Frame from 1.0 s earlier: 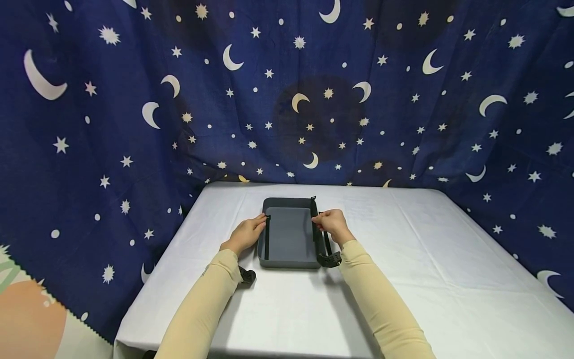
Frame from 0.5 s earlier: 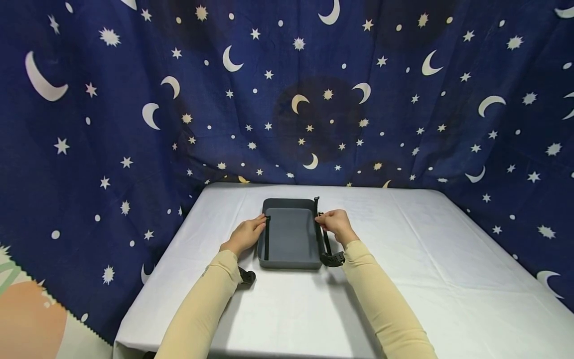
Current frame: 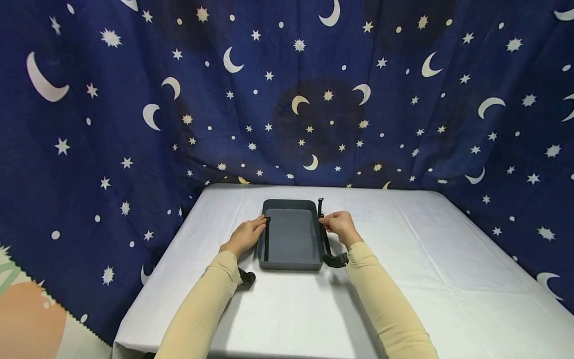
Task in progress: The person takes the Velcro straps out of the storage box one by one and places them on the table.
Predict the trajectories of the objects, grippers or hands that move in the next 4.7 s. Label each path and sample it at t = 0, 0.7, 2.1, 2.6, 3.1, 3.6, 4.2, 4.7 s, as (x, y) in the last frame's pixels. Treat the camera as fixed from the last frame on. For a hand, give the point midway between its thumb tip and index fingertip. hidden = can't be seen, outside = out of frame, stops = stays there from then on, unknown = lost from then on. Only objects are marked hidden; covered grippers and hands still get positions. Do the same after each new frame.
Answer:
black Velcro strap: (322, 222) (326, 224) (333, 232) stops
right hand: (330, 221) (335, 224) (342, 234) (342, 237) (344, 238) (345, 239) stops

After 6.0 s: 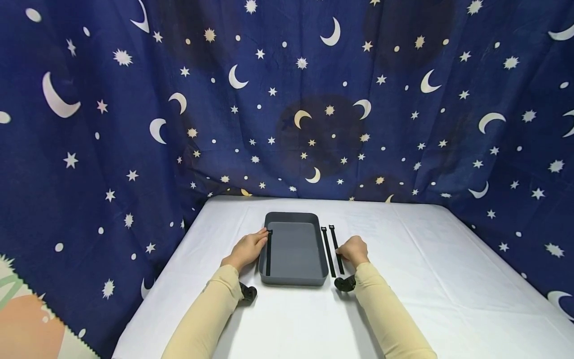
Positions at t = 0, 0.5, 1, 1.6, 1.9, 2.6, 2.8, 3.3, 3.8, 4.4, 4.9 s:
right hand: (351, 254) (351, 253) (342, 239) (311, 235) (304, 236) (288, 247) (285, 251) stops

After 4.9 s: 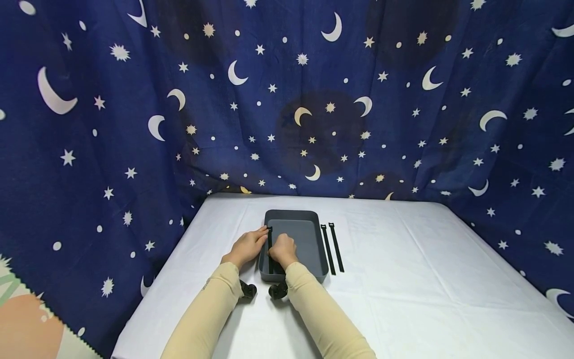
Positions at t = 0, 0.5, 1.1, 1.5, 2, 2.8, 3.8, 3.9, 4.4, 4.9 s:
black Velcro strap: (270, 250) (269, 249) (269, 249) (270, 248) (271, 246) (274, 246) (283, 243) (284, 242) (293, 239) (298, 236)
right hand: (281, 251) (281, 250) (280, 253) (278, 252) (281, 252) (282, 248) (291, 242) (292, 242) (300, 236) (305, 233)

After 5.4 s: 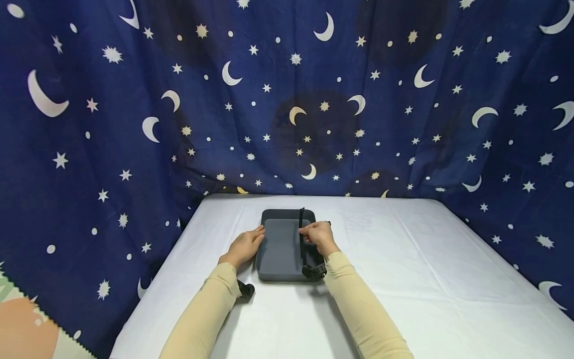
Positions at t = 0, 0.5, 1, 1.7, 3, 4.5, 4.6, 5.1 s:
black Velcro strap: (301, 234) (305, 234) (313, 233) (324, 234) (343, 244) stops
right hand: (308, 231) (313, 229) (321, 229) (334, 230) (352, 243) (351, 249) stops

